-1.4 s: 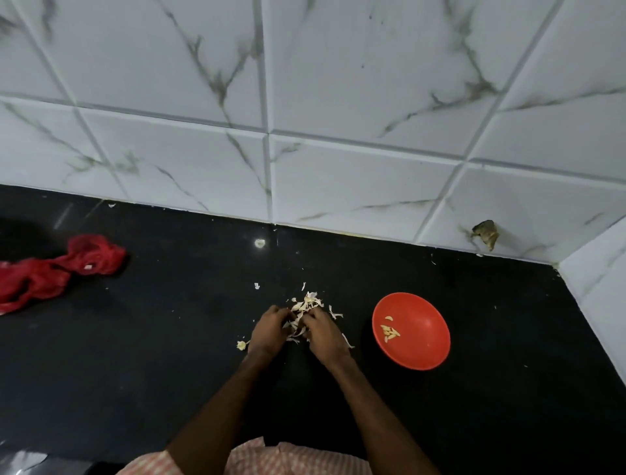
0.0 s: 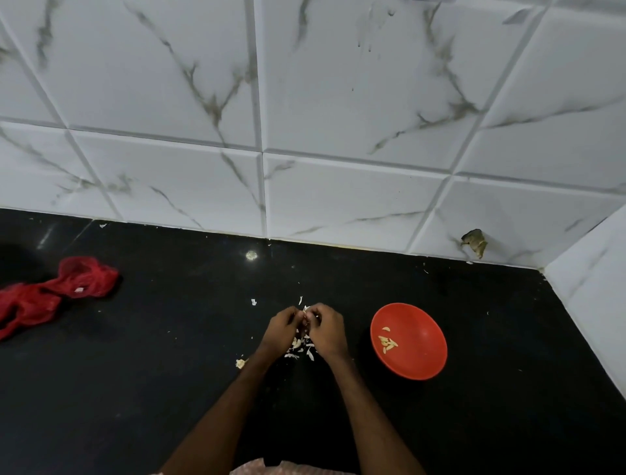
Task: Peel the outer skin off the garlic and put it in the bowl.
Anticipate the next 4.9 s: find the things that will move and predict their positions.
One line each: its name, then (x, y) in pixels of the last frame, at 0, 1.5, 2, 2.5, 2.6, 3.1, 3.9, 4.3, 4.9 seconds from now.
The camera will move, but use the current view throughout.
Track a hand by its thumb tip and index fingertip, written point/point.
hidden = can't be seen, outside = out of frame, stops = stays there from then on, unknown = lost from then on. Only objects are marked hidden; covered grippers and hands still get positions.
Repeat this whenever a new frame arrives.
garlic clove: (304, 309) (318, 259) (317, 238) (320, 240) (322, 240) (319, 235) (321, 237) (320, 235) (315, 232)
left hand: (301, 314)/(304, 325) (313, 263)/(319, 277) (314, 238)/(311, 255) (318, 240)/(319, 261) (317, 239)/(323, 259) (317, 240)/(325, 251) (319, 238)/(317, 255) (315, 238)/(312, 254) (311, 236)/(314, 249)
right hand: (310, 316)/(305, 316) (322, 263)/(319, 264) (320, 238)/(320, 247) (323, 240)/(322, 251) (330, 239)/(325, 251) (328, 236)/(326, 234) (325, 241)/(334, 230) (326, 240)/(327, 227) (319, 232)/(332, 220)

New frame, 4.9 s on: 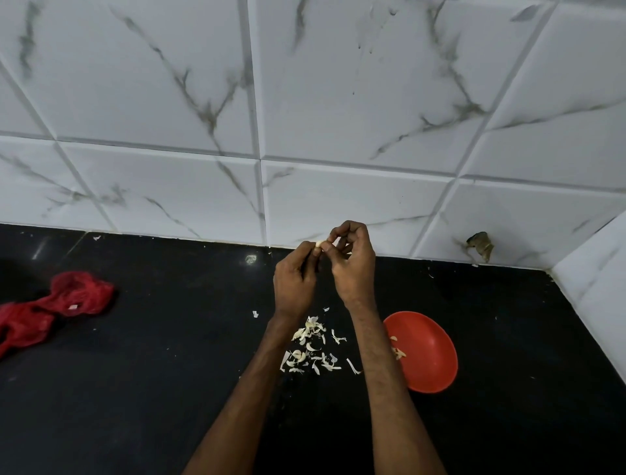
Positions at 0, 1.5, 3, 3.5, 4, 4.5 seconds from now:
garlic clove: (319, 244) (322, 242) (335, 253) (326, 250) (323, 250) (320, 246)
left hand: (315, 248)/(318, 262) (319, 248)/(330, 255) (326, 254)/(325, 265) (321, 252)/(322, 269) (318, 252)/(316, 265) (314, 249)/(321, 260)
right hand: (323, 244)/(336, 232) (326, 249)/(326, 238) (337, 246)/(338, 262) (327, 253)/(327, 248) (326, 245)/(331, 255) (324, 249)/(321, 242)

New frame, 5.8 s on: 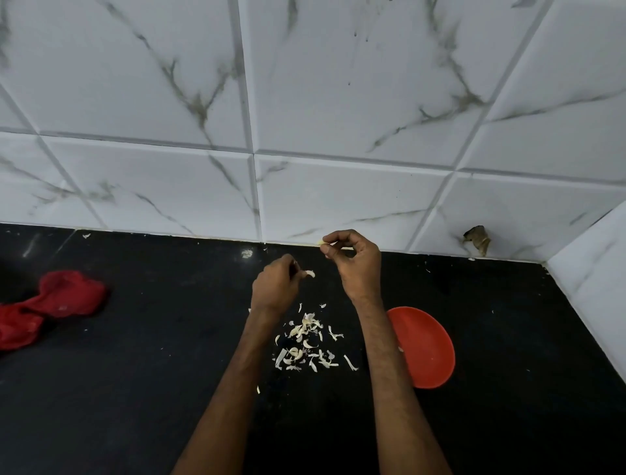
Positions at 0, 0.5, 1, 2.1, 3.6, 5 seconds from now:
left hand: (304, 272)/(298, 274) (314, 246)/(315, 242) (314, 249)/(308, 255) (306, 238)/(309, 250) (308, 247)/(314, 253) (313, 235)/(319, 240)
right hand: (322, 248)/(325, 242) (322, 248)/(325, 242) (324, 250)/(322, 247) (320, 244)/(325, 236) (312, 251)/(322, 234) (319, 247)/(319, 229)

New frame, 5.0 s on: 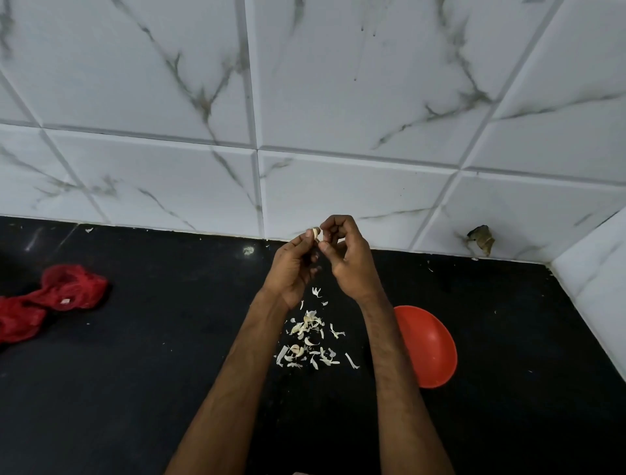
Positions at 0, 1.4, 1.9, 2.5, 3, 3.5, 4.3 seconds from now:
right hand: (322, 244)/(322, 226) (319, 240)/(320, 247) (318, 242)/(316, 244) (324, 244)/(320, 246) (320, 244)/(321, 247) (320, 239)/(316, 244) (312, 243)/(313, 246)

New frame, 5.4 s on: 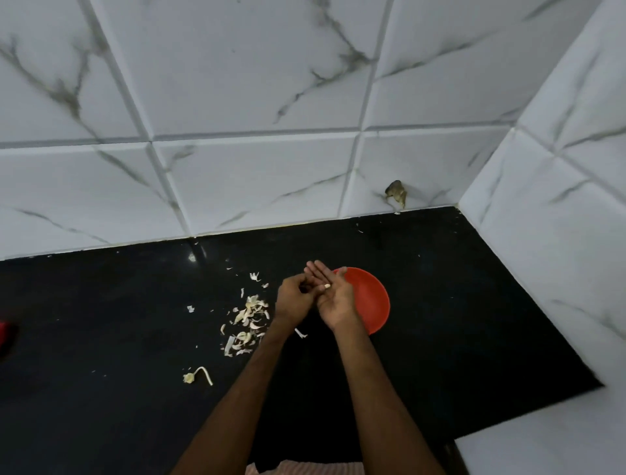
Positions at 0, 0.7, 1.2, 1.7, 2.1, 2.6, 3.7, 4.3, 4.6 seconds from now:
garlic clove: hidden hidden hidden hidden (242, 314) (241, 310) (244, 310) (244, 298) (243, 296)
left hand: (321, 291)/(321, 287) (275, 296)/(282, 298) (241, 342)/(241, 337) (240, 331)/(239, 330) (240, 319)/(242, 328) (237, 311)/(238, 322) (241, 317)/(241, 320) (246, 302)/(244, 302) (244, 301)/(245, 309)
right hand: (338, 267)/(311, 267) (308, 294)/(304, 291) (287, 336)/(277, 325) (252, 322)/(249, 312) (247, 320)/(247, 317) (250, 310)/(246, 316) (246, 312)/(246, 317) (247, 298)/(243, 303) (248, 297)/(245, 304)

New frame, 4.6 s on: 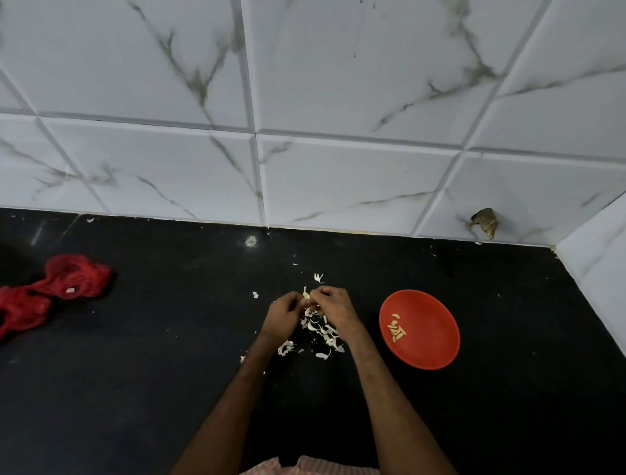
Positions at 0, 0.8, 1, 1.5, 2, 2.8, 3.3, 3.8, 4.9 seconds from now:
garlic clove: (306, 296) (305, 289) (306, 289) (307, 287) (299, 286) (318, 298) (301, 287) (306, 285) (303, 280)
left hand: (306, 300)/(306, 309) (302, 295)/(305, 307) (303, 294)/(307, 306) (303, 294)/(308, 304) (296, 291)/(296, 303) (313, 296)/(313, 309) (299, 287)/(302, 298) (301, 283)/(296, 296) (299, 282)/(298, 292)
right hand: (311, 298)/(307, 304) (311, 283)/(306, 297) (309, 292)/(308, 297) (308, 294)/(308, 298) (310, 303)/(314, 305) (318, 296)/(316, 297) (305, 287)/(307, 288) (312, 276)/(312, 294) (307, 281)/(307, 278)

